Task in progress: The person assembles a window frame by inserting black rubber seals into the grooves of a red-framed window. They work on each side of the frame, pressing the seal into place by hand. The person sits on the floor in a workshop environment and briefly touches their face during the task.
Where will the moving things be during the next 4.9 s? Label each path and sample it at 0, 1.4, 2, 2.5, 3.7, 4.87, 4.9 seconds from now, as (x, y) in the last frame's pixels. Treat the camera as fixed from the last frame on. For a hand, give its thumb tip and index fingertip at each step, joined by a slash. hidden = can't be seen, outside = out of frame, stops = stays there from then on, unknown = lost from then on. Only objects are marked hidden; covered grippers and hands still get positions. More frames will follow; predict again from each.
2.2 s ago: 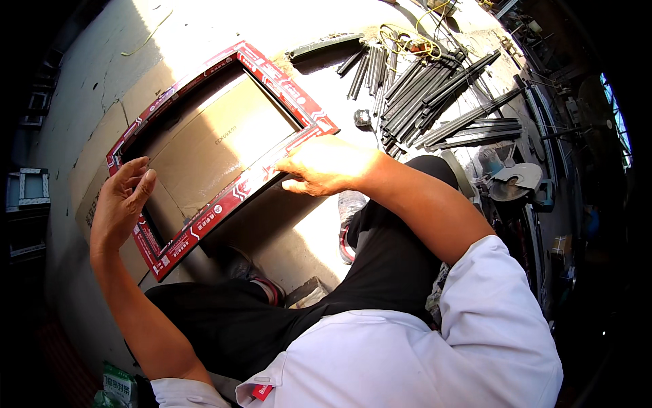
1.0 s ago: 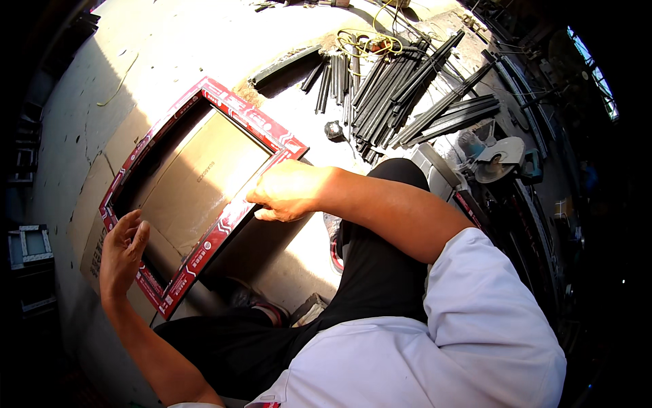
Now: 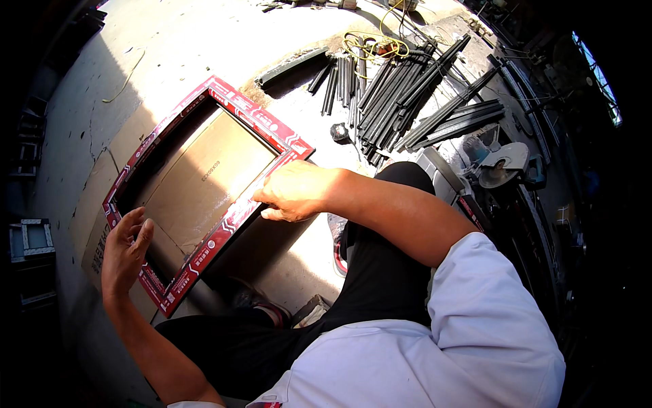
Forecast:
red window frame: (202, 190) (192, 191) (184, 193) (165, 206) (164, 222) outside outside
left hand: (152, 221)/(142, 210) (143, 221)/(136, 211) (115, 236)/(117, 226) (139, 254)/(130, 250) (165, 278)/(151, 285) outside outside
right hand: (267, 217)/(270, 200) (269, 213)/(269, 197) (278, 171)/(281, 161) (285, 146)/(295, 131) (291, 136)/(299, 117) (170, 263)/(154, 247) (171, 269)/(155, 254)

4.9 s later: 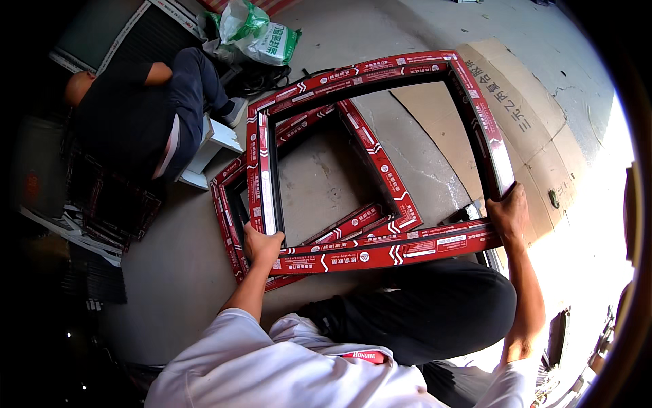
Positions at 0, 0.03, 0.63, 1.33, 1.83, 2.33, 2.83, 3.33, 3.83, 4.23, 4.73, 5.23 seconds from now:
red window frame: (375, 158) (366, 159) (272, 190) (326, 163) (299, 173) (364, 176) (468, 234) (468, 234) hidden hidden hidden hidden
left hand: (277, 234)/(250, 223) (274, 239)/(246, 229) (257, 277)/(233, 273) (258, 279)/(236, 278) (357, 266)/(350, 239) (363, 253)/(364, 236) (347, 237)/(350, 227) (377, 204)/(379, 196) (427, 205)/(429, 197) (442, 201)/(444, 194) (454, 202)/(454, 194) (474, 231)/(474, 224)
right hand: (494, 200)/(511, 188) (488, 199)/(505, 186) (429, 199)/(440, 185) (429, 197)/(431, 177) (447, 217)/(451, 211) (443, 274)/(450, 261) (429, 271)/(425, 267) (443, 279)/(441, 275) (479, 346)/(476, 348) outside outside (328, 391)/(323, 393)

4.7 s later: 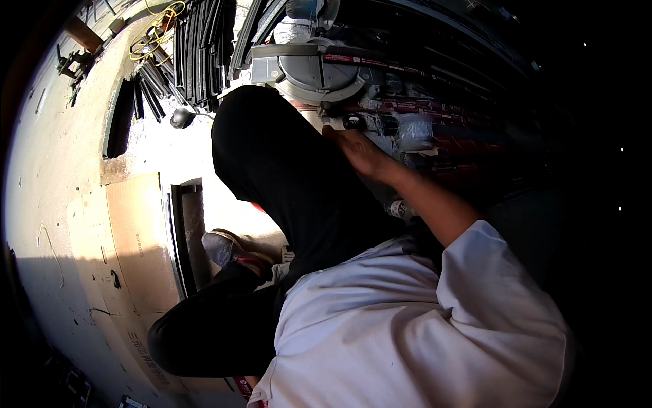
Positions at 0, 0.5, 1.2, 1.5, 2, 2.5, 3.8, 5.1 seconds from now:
clear plastic water bottle: (399, 210) hidden hidden hidden (442, 118) (443, 56) (435, 97) (400, 93)
left hand: (218, 336)/(216, 335) (204, 307)/(202, 306) (124, 249)/(122, 252) (105, 166)/(105, 164) (347, 112)/(348, 90) (403, 96)/(397, 58) (398, 114)/(397, 84) (357, 107)/(370, 74)
right hand: (328, 129)/(320, 145) (403, 193)/(410, 185) (395, 175)/(390, 176) (386, 171)/(388, 171) (422, 120)/(426, 128) (435, 51)/(441, 69) (462, 112)/(450, 129) (357, 226)/(362, 232)

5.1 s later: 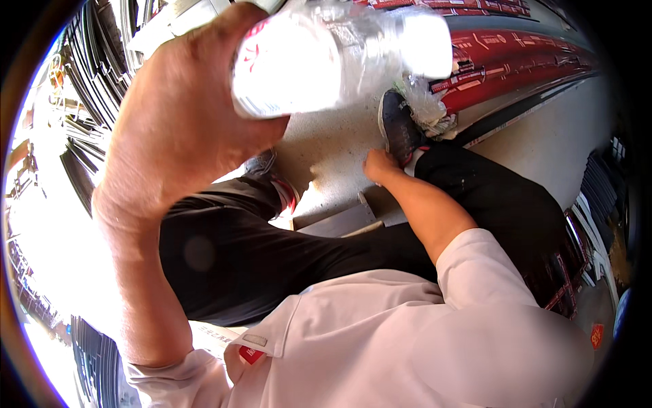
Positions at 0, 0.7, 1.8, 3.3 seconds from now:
clear plastic water bottle: (331, 61) (360, 96) (379, 64) (373, 95)
left hand: (263, 109)/(261, 21) (323, 127)/(320, 54) (347, 110)/(343, 39) (321, 148)/(343, 87)
right hand: (364, 164)/(373, 168) (368, 135)/(370, 135) (505, 154)/(492, 154) (457, 117)/(466, 71)

